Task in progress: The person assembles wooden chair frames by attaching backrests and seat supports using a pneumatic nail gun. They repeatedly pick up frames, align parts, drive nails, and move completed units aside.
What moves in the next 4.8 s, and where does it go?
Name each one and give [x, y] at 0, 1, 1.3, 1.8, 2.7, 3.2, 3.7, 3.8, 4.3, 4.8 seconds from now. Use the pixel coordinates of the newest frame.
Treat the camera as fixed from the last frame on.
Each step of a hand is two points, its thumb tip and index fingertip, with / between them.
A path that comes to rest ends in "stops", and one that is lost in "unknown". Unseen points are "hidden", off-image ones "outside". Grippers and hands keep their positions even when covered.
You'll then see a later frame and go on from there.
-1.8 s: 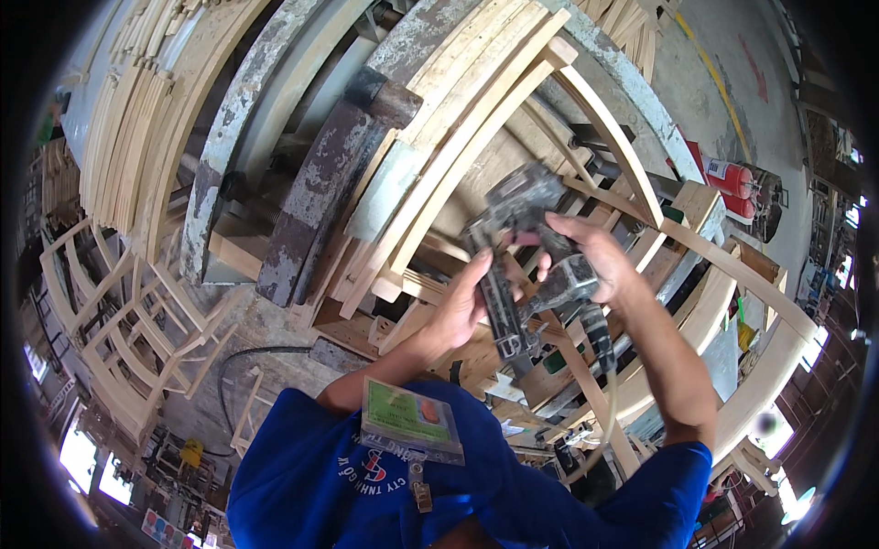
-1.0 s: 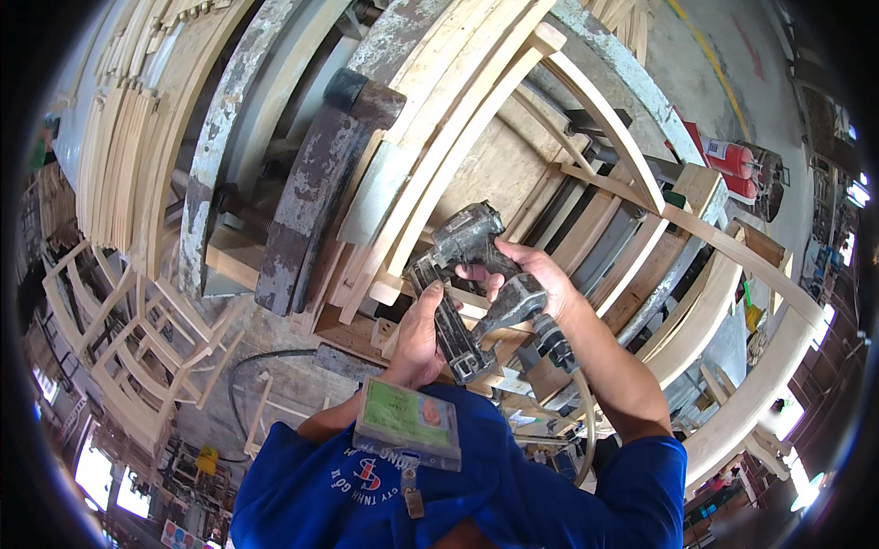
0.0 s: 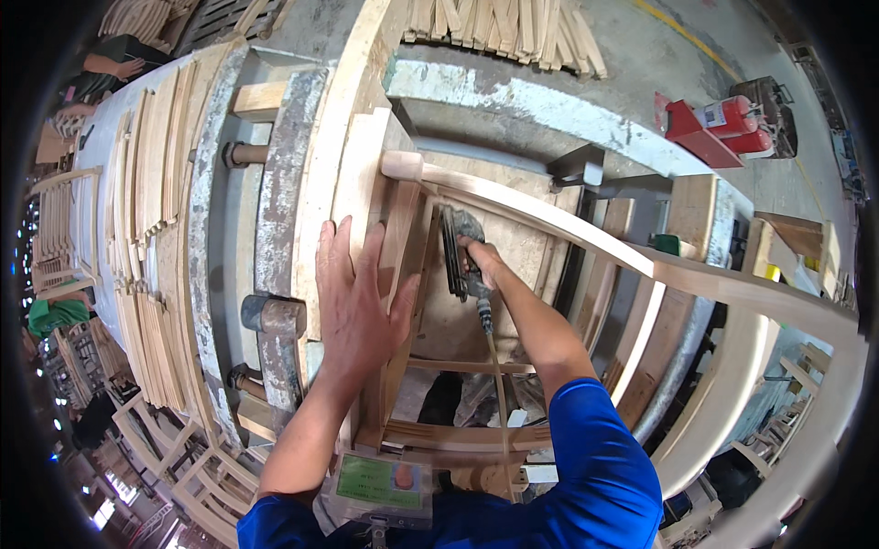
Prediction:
pneumatic nail gun: [464, 254] [532, 282] [541, 280] [543, 285] [459, 341] [519, 318] [526, 326] [524, 322] [513, 309] [490, 530]
left hand: [407, 280]/[381, 230] [402, 280]/[386, 241] [401, 278]/[387, 240] [408, 275]/[389, 240] [413, 281]/[392, 244] [413, 276]/[390, 244] [411, 274]/[391, 241] [412, 274]/[390, 240] [400, 259]/[382, 229] [394, 269]/[380, 227]
right hand: [457, 237]/[459, 253] [536, 258]/[511, 266] [556, 257]/[530, 261] [553, 267]/[537, 283] [439, 337]/[454, 330] [514, 329]/[518, 309] [521, 328]/[526, 323] [515, 331]/[520, 327] [506, 326]/[507, 313] [507, 547]/[514, 531]

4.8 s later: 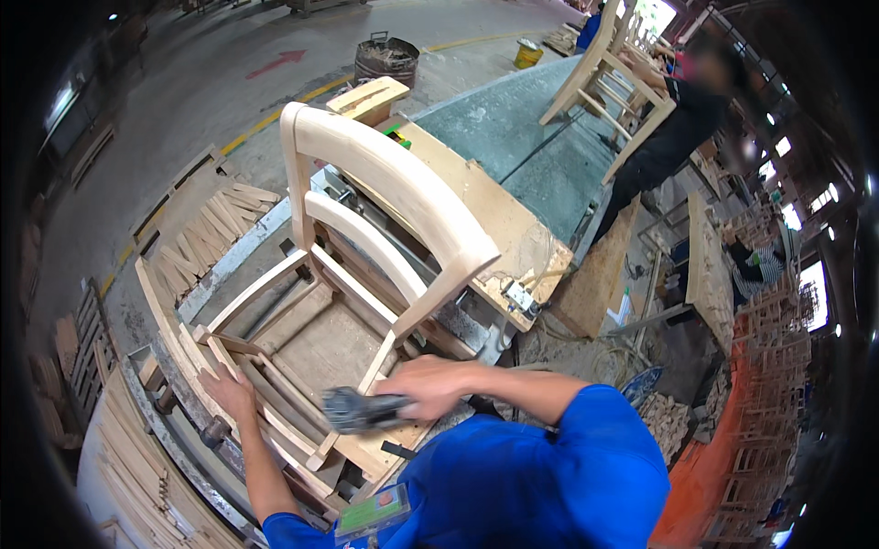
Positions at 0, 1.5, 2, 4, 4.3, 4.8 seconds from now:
pneumatic nail gun: [360, 409] hidden [520, 261] stops
wooden chair frame: [350, 295] [352, 287] [335, 248] [613, 266] [694, 262] [609, 142]
left hand: [234, 372]/[214, 362] [267, 295]/[251, 280] [260, 272]/[245, 269] unknown
right hand: [409, 413]/[385, 399] [412, 368]/[418, 354] [359, 327]/[361, 329] [803, 187]/[803, 158] [771, 254]/[784, 257] [693, 199]/[694, 193]

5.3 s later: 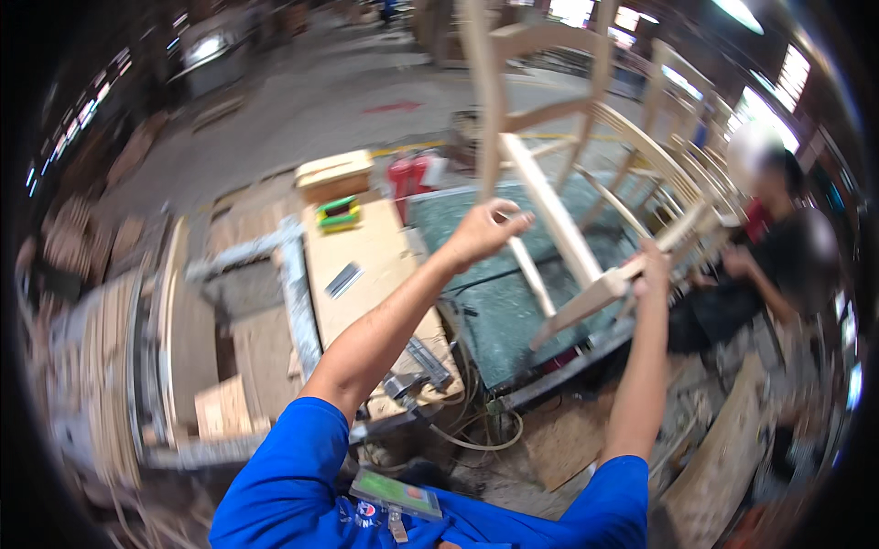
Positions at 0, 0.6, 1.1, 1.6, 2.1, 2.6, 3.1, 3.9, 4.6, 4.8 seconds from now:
left hand: [529, 217]/[521, 215] [279, 491]/[292, 495] outside unknown
right hand: [638, 233]/[643, 238] [383, 322]/[378, 297] [334, 476]/[329, 465] [291, 510]/[292, 500] [227, 527]/[226, 520] outside outside outside unknown

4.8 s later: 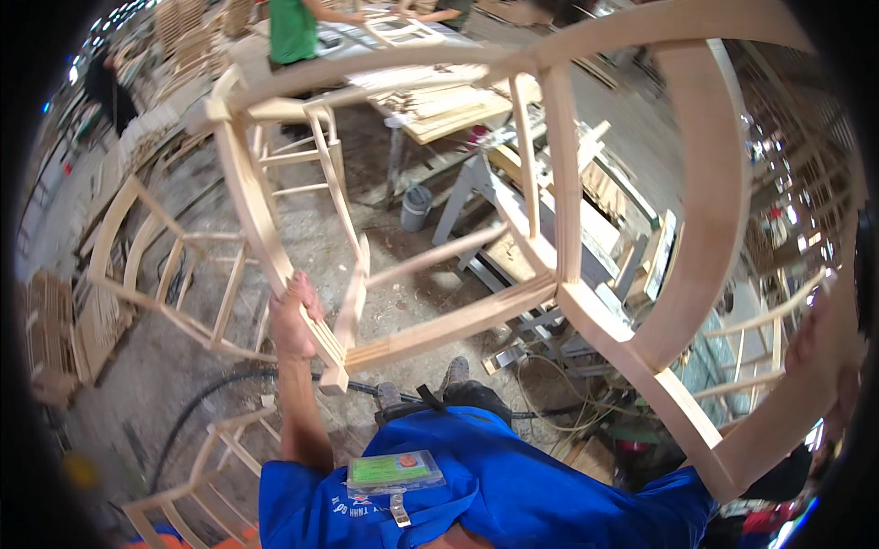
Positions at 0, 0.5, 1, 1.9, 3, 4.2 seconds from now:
wooden chair frame: [529, 220] [696, 224] [719, 220] [706, 191] [655, 206] [650, 218]
left hand: [302, 273]/[308, 286] [588, 129]/[580, 127] [646, 143]/[637, 144] [642, 134]/[634, 136] [590, 172]/[585, 169] [587, 203]/[576, 206]
right hand: [842, 335]/[804, 293] [812, 396]/[797, 385] [809, 362]/[801, 359] [792, 224]/[782, 227] [721, 211]/[713, 218] [718, 213]/[708, 218]

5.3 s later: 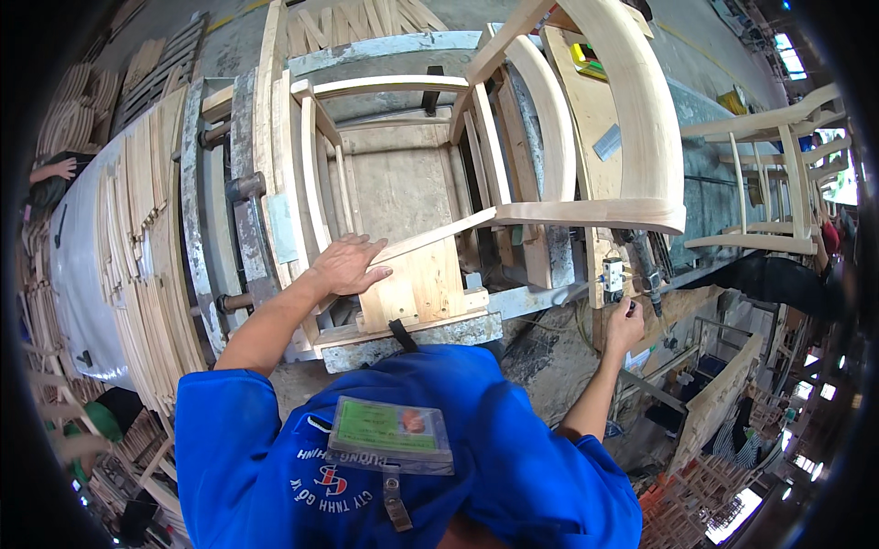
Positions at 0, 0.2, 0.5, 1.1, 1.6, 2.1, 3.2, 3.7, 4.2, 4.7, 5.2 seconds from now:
pneumatic nail gun: [644, 261] [644, 261] [644, 261] [644, 261] [644, 261] [644, 261] [644, 261] [644, 261] [644, 261] [645, 242] [685, 241]
dark mallet: [247, 191] [247, 191] [247, 191] [246, 192] hidden [237, 283] hidden [414, 32] [253, 201] [257, 204] [278, 195]
left hand: [388, 271]/[381, 239] [387, 269]/[379, 241] [349, 235]/[336, 214] [270, 225]/[273, 229] [312, 359]/[315, 348] [331, 377]/[335, 368] [326, 263]/[283, 256] [365, 195]/[342, 173] [272, 221]/[258, 215] [276, 225]/[257, 212] [290, 228]/[269, 218]
right hand: [627, 295]/[628, 302] [628, 293]/[630, 300] [623, 297]/[634, 297] [395, 290]/[387, 260] unknown

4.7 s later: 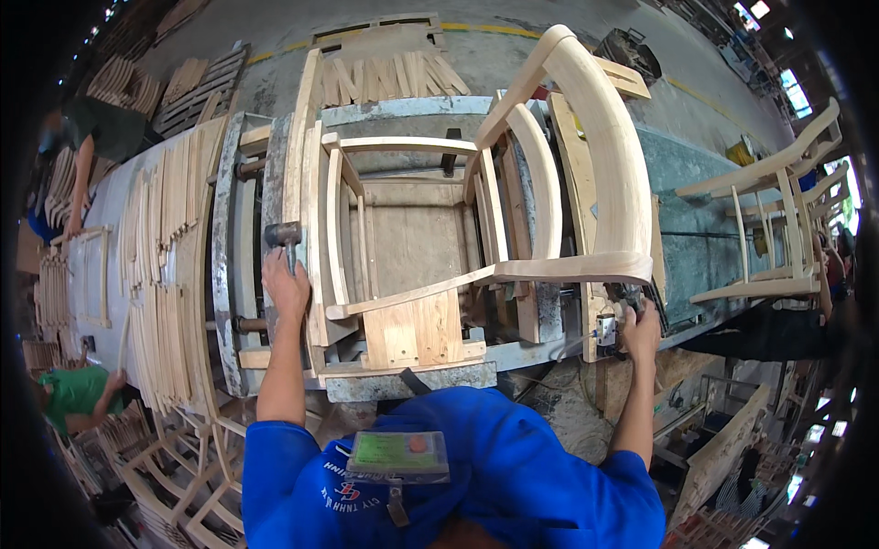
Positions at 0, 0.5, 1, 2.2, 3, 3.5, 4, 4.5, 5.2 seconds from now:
pneumatic nail gun: [636, 298] [674, 295] [768, 198] [478, 230] [468, 167] [463, 166] [410, 152] [374, 144] [370, 164]
dark mallet: [283, 239] [304, 234] [295, 238] stops
left hand: [299, 260]/[282, 246] [311, 265]/[293, 253] [511, 297]/[515, 280] [501, 257]/[528, 262] [441, 192]/[460, 196] [442, 187]/[463, 193] [384, 183]/[411, 183] [364, 179]/[380, 165] [353, 204]/[379, 190]
right hand: [621, 312]/[634, 298] [656, 296]/[667, 291] [826, 158]/[808, 166] [474, 217]/[481, 239] [479, 196]/[467, 176] [482, 192]/[471, 172] [429, 186]/[401, 183] [398, 180]/[388, 172] [399, 184]/[369, 167]

